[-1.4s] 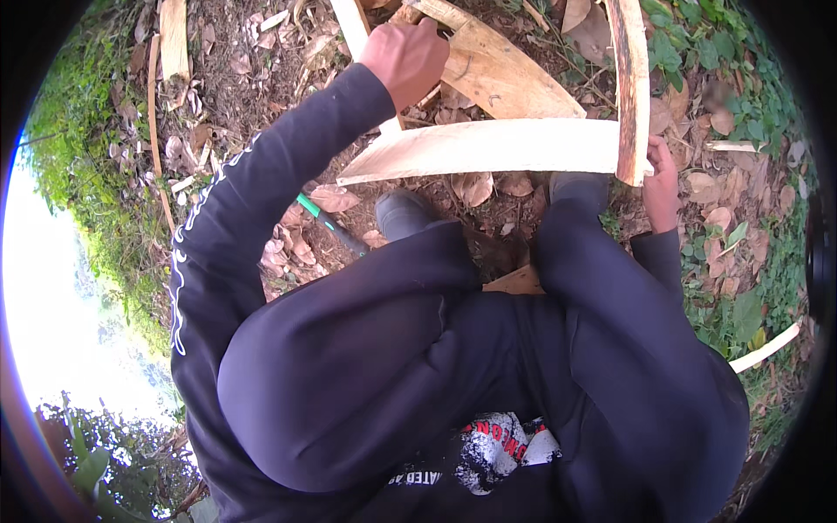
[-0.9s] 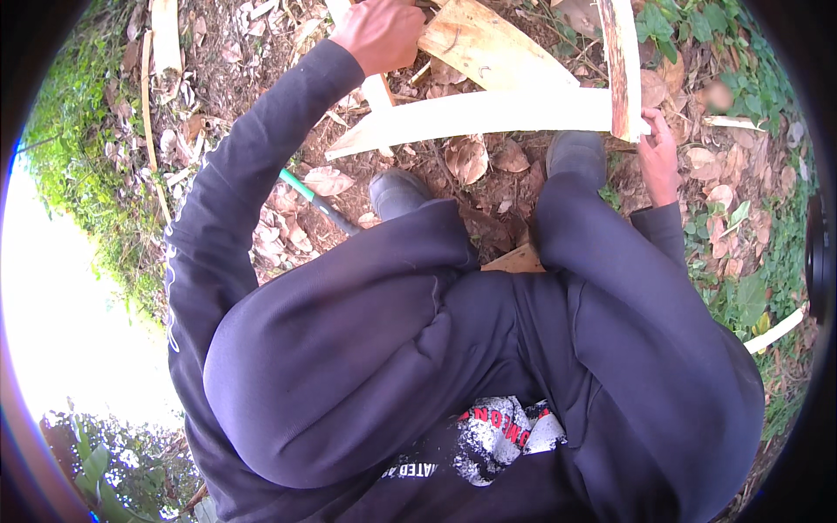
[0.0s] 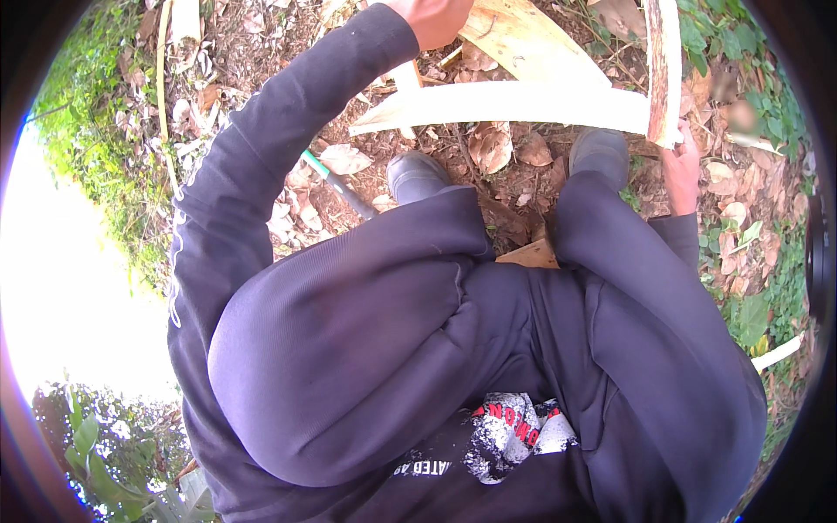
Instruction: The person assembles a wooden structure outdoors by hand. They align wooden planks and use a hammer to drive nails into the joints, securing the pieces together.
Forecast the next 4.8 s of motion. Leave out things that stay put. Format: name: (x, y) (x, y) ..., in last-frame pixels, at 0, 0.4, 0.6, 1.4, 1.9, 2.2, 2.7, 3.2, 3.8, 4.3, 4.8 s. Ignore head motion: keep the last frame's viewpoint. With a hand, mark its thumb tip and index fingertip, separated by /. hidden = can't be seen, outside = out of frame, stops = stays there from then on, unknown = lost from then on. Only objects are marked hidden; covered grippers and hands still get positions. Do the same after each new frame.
left hand: (443, 13)/(439, 8) (448, 9)/(446, 9) (438, 4)/(444, 2) (427, 11)/(436, 6) (431, 15)/(438, 6) (427, 7)/(438, 1) outside/(433, 2) outside/(439, 1) outside (434, 19)/outside (450, 8)/(445, 4)

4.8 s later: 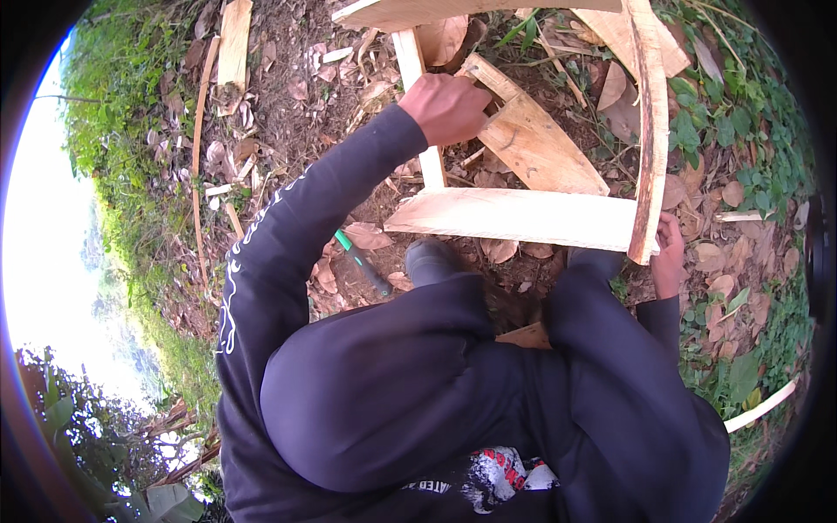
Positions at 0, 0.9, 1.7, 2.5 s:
small metal nail: hidden hidden (451, 92) (368, 157)
small metal nail: hidden hidden (696, 209) (501, 117)
left hand: (478, 110)/(473, 104) (481, 110)/(483, 104) (439, 103)/(440, 104) (363, 176)/(363, 167)
right hand: (649, 227)/(652, 216) (651, 227)/(654, 216) (714, 205)/(713, 190) (526, 97)/(527, 94)

